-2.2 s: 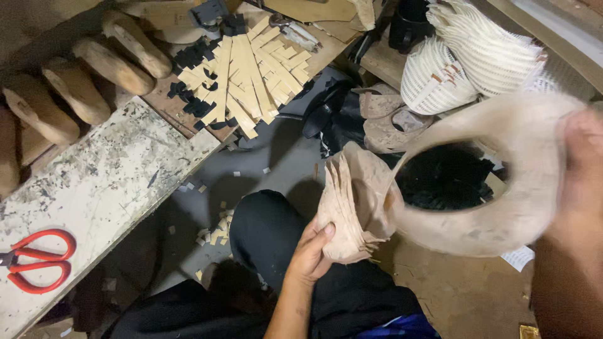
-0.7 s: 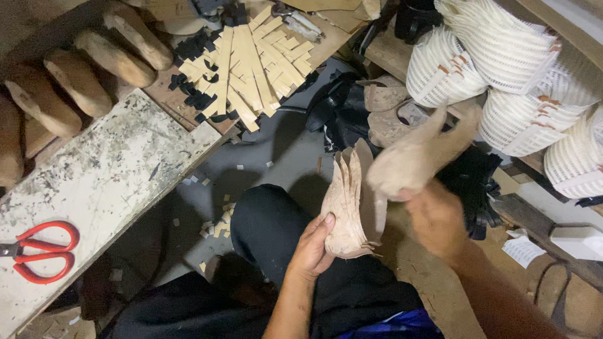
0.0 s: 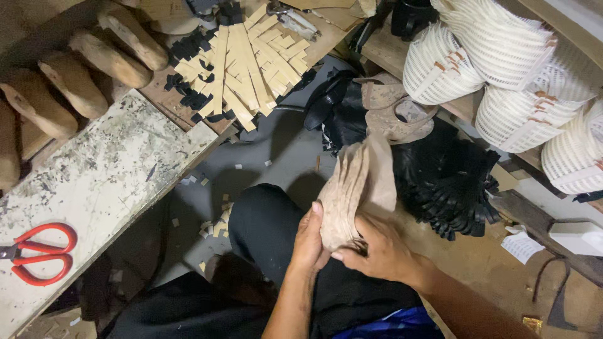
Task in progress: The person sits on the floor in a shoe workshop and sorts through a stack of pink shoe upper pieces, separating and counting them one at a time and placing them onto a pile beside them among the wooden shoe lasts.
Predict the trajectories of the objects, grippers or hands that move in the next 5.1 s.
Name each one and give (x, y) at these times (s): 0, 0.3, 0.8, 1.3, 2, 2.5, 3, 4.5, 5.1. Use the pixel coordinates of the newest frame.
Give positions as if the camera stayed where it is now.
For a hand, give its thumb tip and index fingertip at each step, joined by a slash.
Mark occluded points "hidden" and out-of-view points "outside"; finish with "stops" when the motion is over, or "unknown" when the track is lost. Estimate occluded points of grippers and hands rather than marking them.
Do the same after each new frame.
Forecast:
stack of pink shoe uppers: (345, 202) (342, 191) (332, 191) (335, 186) (333, 183) (334, 188) (333, 198) (309, 220) (316, 212)
pink shoe upper piece: (382, 97) (382, 97) (382, 97) (367, 83) (357, 108) (356, 158) (368, 145) (350, 172) (337, 175)
left hand: (316, 204)/(338, 196) (327, 208)/(339, 195) (323, 203)/(335, 190) (329, 198)/(340, 189) (328, 197)/(334, 184) (316, 197)/(337, 184) (308, 200)/(337, 183) (285, 245)/(303, 230) (294, 242)/(304, 222)
right hand: (340, 248)/(344, 225) (344, 220)/(350, 207) (371, 142)/(372, 133) (358, 90)/(363, 62) (380, 116)/(382, 108) (384, 172)/(385, 162) (419, 140)/(415, 134) (369, 154)/(365, 148) (333, 235)/(328, 203)

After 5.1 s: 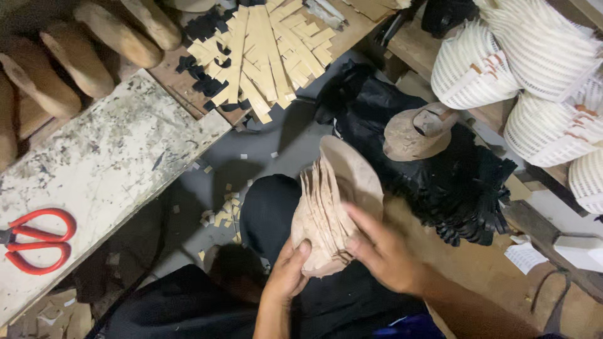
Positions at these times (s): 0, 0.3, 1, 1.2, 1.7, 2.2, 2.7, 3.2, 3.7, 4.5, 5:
stack of pink shoe uppers: (330, 215) (335, 217) (340, 202) (337, 193) (325, 193) (332, 198) (328, 189) (329, 198) (337, 220) (253, 228) (255, 211)
pink shoe upper piece: (417, 133) (417, 133) (417, 133) (433, 103) (404, 112) hidden (501, 125) (490, 214) hidden hidden hidden
left hand: (304, 243)/(315, 222) (323, 255)/(326, 232) (325, 227)/(331, 211) (323, 205)/(333, 193) (303, 216)/(320, 198) (308, 214)/(329, 198) (302, 219)/(323, 200) (313, 237)/(323, 209) (322, 274)/(328, 240) (265, 295)/(261, 277) (259, 273)/(259, 255)
right hand: (349, 241)/(345, 207) (346, 241)/(346, 214) (387, 166)/(395, 150) (383, 162)/(401, 126) (398, 150)/(413, 124) (375, 208)/(378, 172) (552, 117)/(545, 106) (505, 110)/(482, 101) (365, 149)/(362, 133) (311, 259)/(302, 248) (277, 153)/(269, 136)

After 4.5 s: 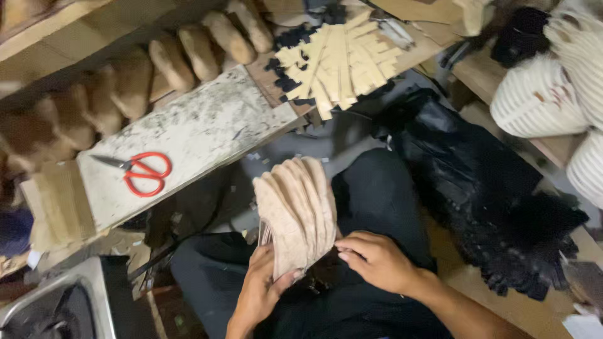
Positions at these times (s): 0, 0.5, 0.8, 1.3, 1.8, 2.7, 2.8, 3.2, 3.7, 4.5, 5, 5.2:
stack of pink shoe uppers: (297, 215) (302, 199) (294, 206) (297, 199) (296, 201) (295, 203) (296, 203) (297, 205) (296, 206) (287, 223) (278, 218) (280, 214)
left hand: (294, 276)/(294, 260) (293, 255)/(297, 240) (287, 257)/(289, 243) (286, 240)/(290, 228) (287, 241)/(287, 228) (283, 242)/(287, 231) (283, 242)/(287, 231) (285, 243)/(288, 233) (284, 243)/(288, 233) (245, 257)/(263, 251) (239, 251)/(258, 245) (245, 250)/(262, 246)
right hand: (343, 256)/(336, 244) (333, 152)/(329, 137) (320, 155)/(313, 157) (327, 150)/(322, 156) (312, 171)/(313, 152) (314, 176)/(307, 152) (315, 173)/(309, 151) (320, 174)/(307, 154) (321, 175)/(309, 175) (331, 144)/(327, 137) (314, 173)/(312, 144) (314, 172)/(312, 152)

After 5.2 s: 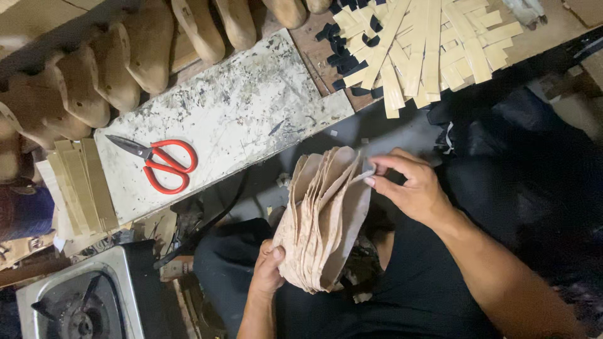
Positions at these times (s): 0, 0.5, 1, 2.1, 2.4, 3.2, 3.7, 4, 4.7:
stack of pink shoe uppers: (320, 221) (300, 210) (320, 222) (311, 216) (314, 219) (320, 223) (332, 229) (333, 229) (318, 224)
left hand: (278, 251)/(294, 245) (262, 246)/(282, 230) (287, 252)/(301, 252) (280, 249)/(295, 239) (286, 251)/(300, 250) (290, 255)/(302, 252) (301, 261)/(310, 256) (302, 260)/(309, 257) (286, 257)/(299, 255)
right hand: (370, 182)/(371, 157) (372, 227)/(375, 222) (371, 194)/(360, 163) (370, 189)/(367, 163) (374, 200)/(365, 196) (370, 190)/(367, 180) (377, 192)/(365, 158) (373, 194)/(361, 178) (393, 173)/(374, 150)

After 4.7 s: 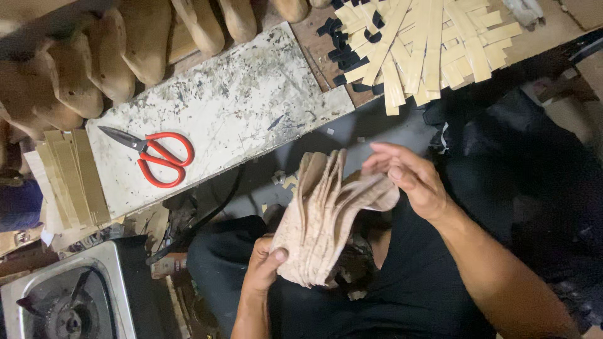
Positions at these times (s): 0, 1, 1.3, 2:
stack of pink shoe uppers: (316, 221) (297, 207) (306, 211) (317, 214)
left hand: (283, 254)/(296, 252) (269, 246)/(282, 242) (281, 252)/(290, 244) (286, 252)/(292, 248)
right hand: (392, 171)/(373, 147) (370, 185)/(363, 152) (373, 188)/(366, 139) (373, 187)/(364, 192)

